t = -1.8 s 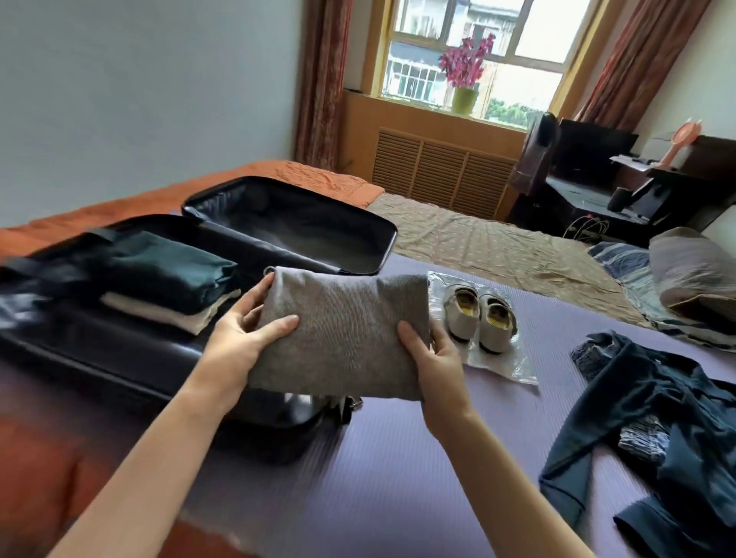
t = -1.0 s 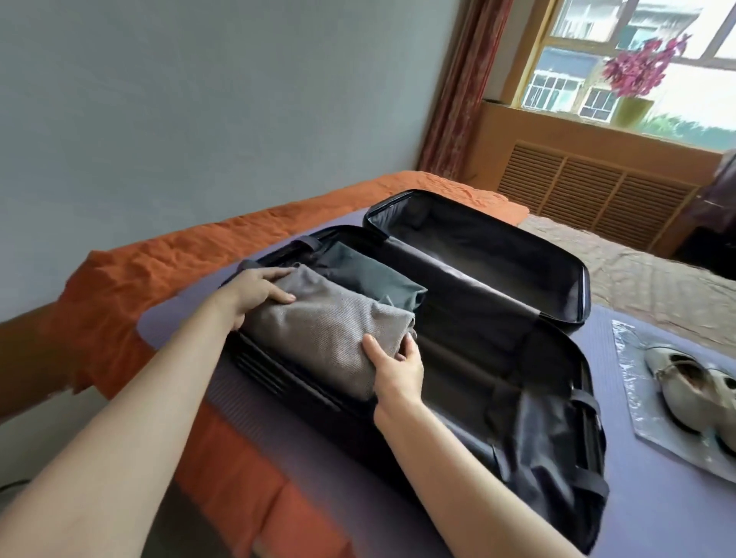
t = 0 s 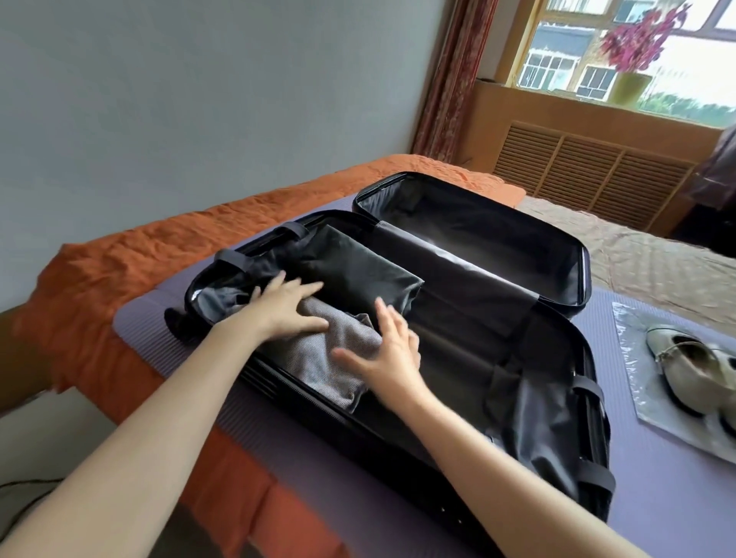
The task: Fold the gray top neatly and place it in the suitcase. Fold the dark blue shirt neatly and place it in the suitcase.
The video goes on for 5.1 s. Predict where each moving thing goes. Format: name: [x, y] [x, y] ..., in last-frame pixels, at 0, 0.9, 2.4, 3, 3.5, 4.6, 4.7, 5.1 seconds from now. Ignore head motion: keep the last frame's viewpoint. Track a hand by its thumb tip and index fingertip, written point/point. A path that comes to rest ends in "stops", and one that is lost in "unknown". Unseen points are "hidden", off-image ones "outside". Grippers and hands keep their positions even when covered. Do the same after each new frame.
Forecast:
left hand: [328, 320]/[321, 278] [355, 297]/[342, 253] outside outside outside [617, 511]/[633, 460] [608, 517]/[610, 476] outside
right hand: [330, 349]/[378, 294] [360, 296]/[401, 265] outside outside outside outside outside outside

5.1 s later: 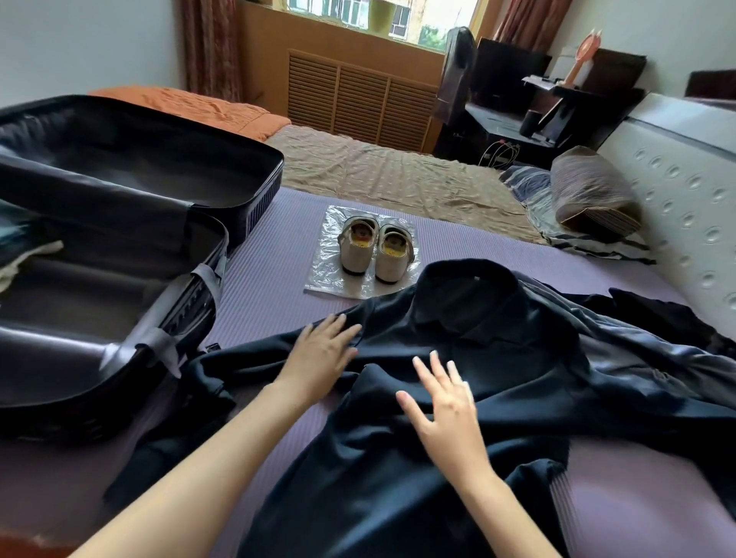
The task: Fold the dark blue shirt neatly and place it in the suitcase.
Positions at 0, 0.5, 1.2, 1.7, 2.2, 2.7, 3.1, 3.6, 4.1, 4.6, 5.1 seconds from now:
dark blue long-sleeved collared shirt: [425, 426] [422, 406] [408, 399] [386, 362] [367, 377] [369, 379] [373, 395] [373, 395] [383, 400] [379, 405] [376, 415]
left hand: [357, 343]/[360, 316] [291, 343]/[295, 313] [323, 290]/[308, 272] [291, 235]/[286, 227] [302, 269]/[291, 238] [362, 330]/[350, 303] [327, 363]/[317, 352] [250, 508]/[234, 457] [247, 536]/[223, 500] [239, 529]/[218, 499] [206, 529]/[168, 498]
right hand: [398, 393]/[411, 355] [354, 414]/[360, 355] [467, 310]/[486, 293] [462, 231]/[465, 228] [439, 255]/[436, 250] [394, 313]/[397, 286] [397, 387]/[390, 347] [330, 550]/[342, 483] [303, 546]/[305, 538] [313, 526]/[310, 520] [301, 543]/[299, 534]

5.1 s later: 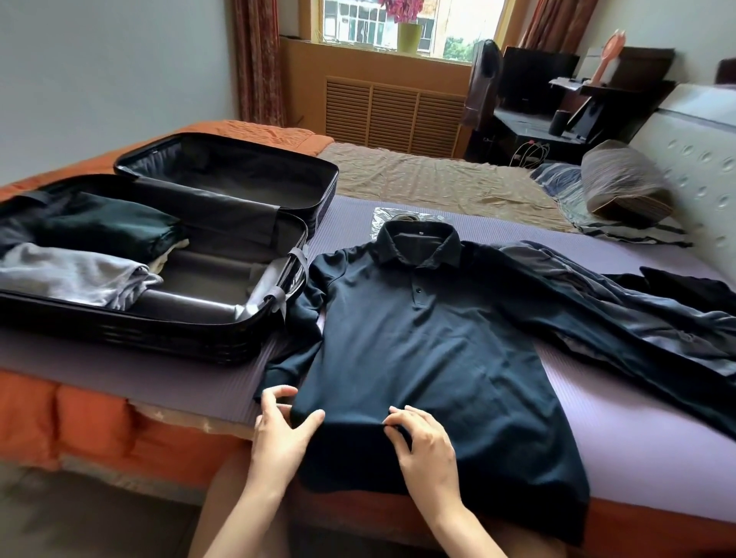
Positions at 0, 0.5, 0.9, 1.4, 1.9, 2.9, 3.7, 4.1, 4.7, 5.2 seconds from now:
dark blue long-sleeved collared shirt: [428, 368] [427, 360] [420, 360] [420, 360] [420, 360] [429, 359] [420, 360] [416, 349] stops
left hand: [321, 414]/[296, 393] [326, 415]/[331, 387] [363, 393]/[342, 376] [383, 351]/[360, 317] [375, 327]/[354, 328] [324, 362]/[325, 349] [346, 331]/[345, 300] [362, 292]/[360, 295] [357, 298]/[355, 294] [365, 256]/[351, 257]
right hand: [384, 434]/[382, 426] [390, 431]/[390, 407] [455, 425]/[464, 380] [455, 358]/[469, 332] [469, 360]/[480, 335] [328, 403]/[329, 349] [414, 355]/[420, 328] [455, 299]/[451, 301] [448, 298]/[449, 301] [456, 272]/[465, 273]

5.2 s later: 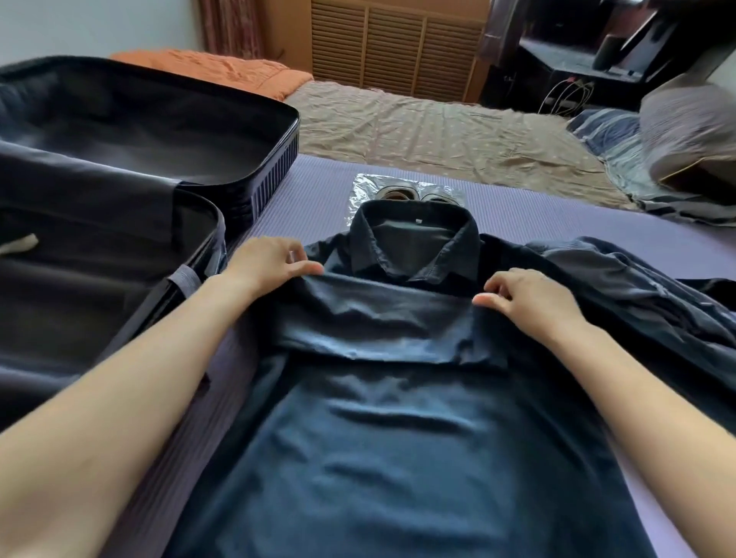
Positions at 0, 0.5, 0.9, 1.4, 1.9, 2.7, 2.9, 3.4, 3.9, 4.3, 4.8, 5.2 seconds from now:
left hand: [324, 266]/[303, 264] [324, 265]/[291, 253] [308, 267]/[290, 271] [338, 274]/[321, 245] [306, 302]/[269, 274] [295, 326]/[281, 305] [295, 329]/[281, 304] [294, 328]/[280, 300] [291, 329]/[277, 300] [289, 329]/[276, 301] [289, 330]/[275, 304] [293, 324]/[275, 290]
right hand: [473, 295]/[487, 291] [458, 341]/[458, 311] [452, 336]/[455, 310] [448, 335]/[458, 306] [444, 345]/[458, 308] [252, 261]/[251, 259] [274, 229]/[279, 235] [244, 230]/[253, 242] [235, 238]/[263, 258] [261, 219]/[265, 245] [349, 326]/[354, 295] [402, 330]/[413, 297]

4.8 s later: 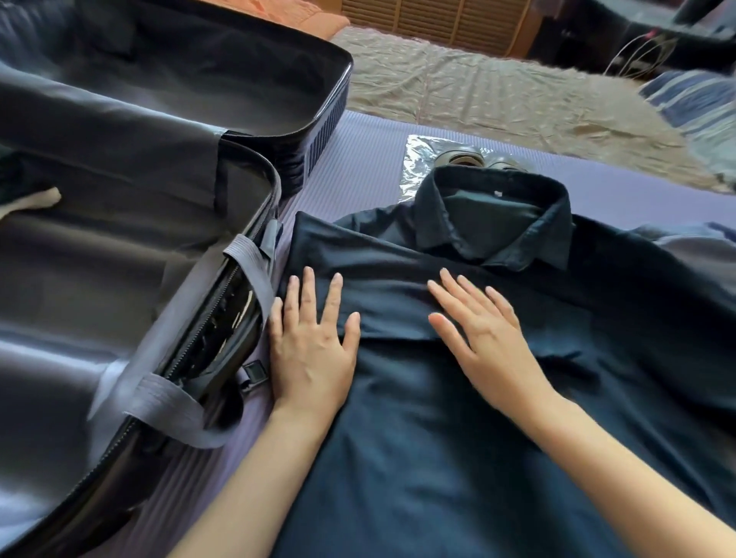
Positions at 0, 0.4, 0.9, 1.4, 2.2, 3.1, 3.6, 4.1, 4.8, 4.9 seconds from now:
dark blue long-sleeved collared shirt: [460, 385] [451, 393] [451, 393] [451, 393] [454, 387] [528, 441] [484, 430] [462, 401] [457, 404] [456, 402]
left hand: [350, 315]/[330, 284] [355, 309]/[333, 268] [421, 335]/[396, 283] [489, 344]/[484, 295] [707, 557]/[641, 491] outside [710, 451]/outside [370, 269]/[366, 256] [335, 229]/[321, 245] [331, 228]/[318, 246]
right hand: [432, 319]/[428, 279] [494, 326]/[497, 285] [524, 339]/[534, 300] [682, 398]/[667, 352] outside outside outside [598, 362]/[611, 314] [624, 321]/[626, 299] [640, 315]/[639, 305]

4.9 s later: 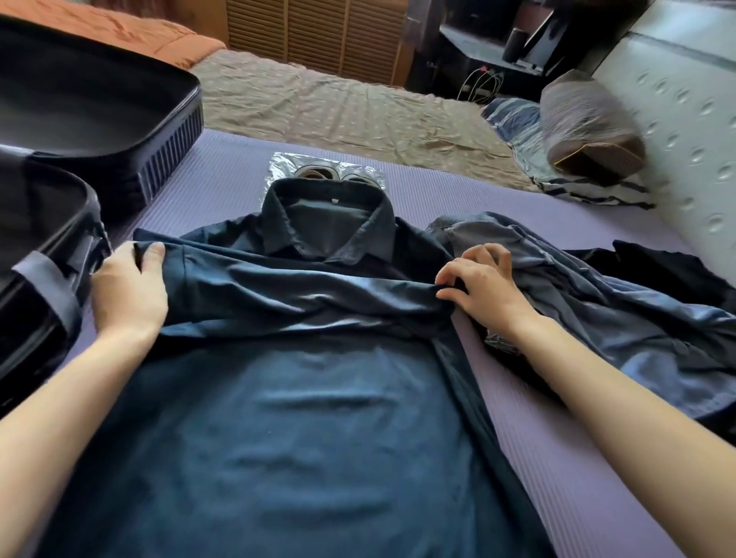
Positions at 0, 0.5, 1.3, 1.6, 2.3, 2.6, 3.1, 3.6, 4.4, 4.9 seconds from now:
dark blue long-sleeved collared shirt: [311, 385] [309, 384] [319, 382] [320, 382] [324, 386] [320, 387] [320, 387] [320, 387] [329, 394] [350, 394]
left hand: [153, 240]/[149, 258] [171, 242]/[157, 246] [216, 270]/[211, 246] [289, 312]/[269, 264] [285, 309]/[259, 263] [261, 309]/[241, 265] [261, 305]/[242, 265] [152, 439]/[152, 419] [105, 441]/[78, 411] [197, 430]/[185, 406]
right hand: [438, 287]/[439, 280] [441, 260]/[450, 253] [445, 298]/[444, 281] [454, 260]/[463, 256] [390, 320]/[417, 285] [396, 320]/[426, 286] [385, 324]/[407, 293] [229, 305]/[241, 270] [117, 300]/[141, 296] [250, 275]/[243, 268]

